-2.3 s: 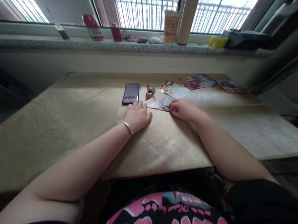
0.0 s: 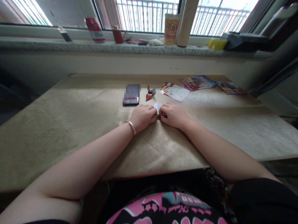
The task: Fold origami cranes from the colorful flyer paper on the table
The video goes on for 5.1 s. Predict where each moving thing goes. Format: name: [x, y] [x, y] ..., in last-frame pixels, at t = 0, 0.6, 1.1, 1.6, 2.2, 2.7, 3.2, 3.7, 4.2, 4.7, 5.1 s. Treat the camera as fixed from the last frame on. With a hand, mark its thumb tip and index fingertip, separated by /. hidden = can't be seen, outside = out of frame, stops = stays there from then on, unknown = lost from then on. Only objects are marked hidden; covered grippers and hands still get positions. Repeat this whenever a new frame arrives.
colorful creased flyer paper square: [158, 110] [158, 109] [159, 108] [159, 109] [158, 108] [159, 106] [162, 108] [162, 108] [167, 107] stops
right hand: [162, 115]/[161, 116] [161, 114]/[161, 114] [161, 112]/[160, 112] [162, 114]/[162, 114] [175, 110]/[174, 110] [173, 108]/[172, 108] [164, 114]/[163, 114] [169, 113]/[168, 114] [176, 110]/[175, 111] stops

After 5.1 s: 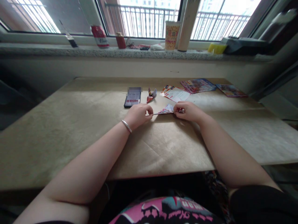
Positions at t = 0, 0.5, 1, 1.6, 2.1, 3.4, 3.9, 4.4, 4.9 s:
colorful creased flyer paper square: [168, 110] [169, 108] [160, 119] [164, 118] [163, 116] [164, 107] [166, 106] [160, 113] [160, 115]
left hand: [150, 115]/[150, 115] [150, 115]/[150, 115] [157, 121]/[158, 112] [157, 122]/[159, 114] [156, 120]/[157, 112] [158, 122]/[161, 117] [158, 123]/[159, 119] [158, 122]/[158, 111] [157, 126]/[157, 113]
right hand: [177, 114]/[175, 114] [178, 113]/[177, 114] [168, 118]/[167, 119] [169, 114]/[165, 112] [164, 126]/[162, 109] [172, 108]/[171, 109] [176, 109]/[173, 106] [169, 118]/[163, 114] [172, 120]/[163, 115]

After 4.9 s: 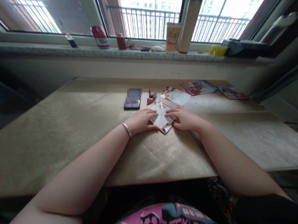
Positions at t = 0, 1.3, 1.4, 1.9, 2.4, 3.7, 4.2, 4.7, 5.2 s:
colorful creased flyer paper square: [162, 117] [163, 111] [164, 111] [164, 115] [164, 115] [162, 112] stops
left hand: [158, 129]/[158, 115] [157, 117]/[158, 101] [156, 117]/[158, 99] [156, 120]/[159, 113] [155, 120]/[159, 113] [161, 130]/[162, 123] [163, 126]/[162, 125] [157, 118]/[155, 121] [154, 117]/[151, 119]
right hand: [174, 123]/[164, 117] [164, 118]/[166, 104] [163, 118]/[167, 101] [170, 120]/[169, 109] [179, 118]/[171, 113] [172, 122]/[169, 120] [171, 124]/[168, 121] [170, 121]/[168, 122] [171, 120]/[167, 119]

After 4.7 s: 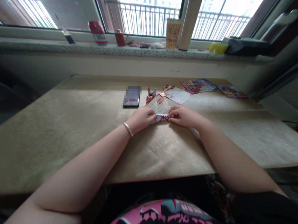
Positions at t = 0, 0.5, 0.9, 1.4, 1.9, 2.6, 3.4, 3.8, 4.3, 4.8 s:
left hand: [156, 116]/[154, 119] [153, 115]/[150, 117] [152, 115]/[149, 116] [152, 113]/[150, 115] [155, 114]/[154, 116] [154, 116]/[154, 115] [162, 123]/[159, 114] [162, 124]/[164, 115] stops
right hand: [169, 120]/[167, 120] [170, 118]/[166, 117] [169, 118]/[164, 118] [168, 117]/[164, 117] [168, 116]/[165, 116] [168, 117]/[166, 116] [170, 116]/[167, 117] [177, 116]/[172, 116] [175, 116]/[169, 118] [181, 119]/[176, 120]

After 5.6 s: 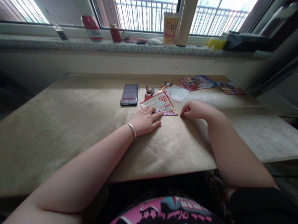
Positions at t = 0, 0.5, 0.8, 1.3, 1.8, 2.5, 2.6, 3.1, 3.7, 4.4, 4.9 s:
left hand: [161, 122]/[163, 113] [161, 123]/[162, 112] [161, 124]/[163, 115] [159, 121]/[164, 114] [157, 116]/[161, 114] [148, 111]/[150, 112] [148, 111]/[149, 112] [146, 112]/[145, 114] [157, 120]/[158, 116] [157, 115]/[156, 116] [159, 115]/[157, 116]
right hand: [186, 114]/[181, 116] [172, 116]/[166, 117] [172, 117]/[167, 118] [170, 116]/[168, 119] [171, 116]/[168, 119] [172, 116]/[168, 118] [172, 116]/[169, 119] [173, 115]/[171, 118] [171, 114]/[171, 115] [163, 115]/[162, 116] [163, 117]/[163, 116]

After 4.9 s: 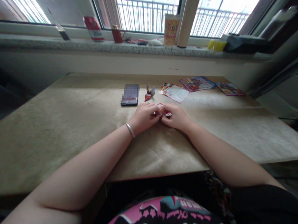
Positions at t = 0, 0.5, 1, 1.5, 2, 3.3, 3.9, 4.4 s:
left hand: [159, 115]/[158, 117] [157, 114]/[156, 116] [154, 110]/[153, 111] [153, 108]/[152, 109] [152, 108]/[150, 108] [160, 119]/[157, 119] [159, 119]/[153, 117] [159, 118]/[159, 113]
right hand: [163, 117]/[163, 117] [165, 117]/[167, 117] [172, 115]/[172, 115] [176, 115]/[176, 114] [178, 115]/[178, 114] [167, 119]/[168, 119] [170, 117]/[172, 118] [167, 119]/[168, 119]

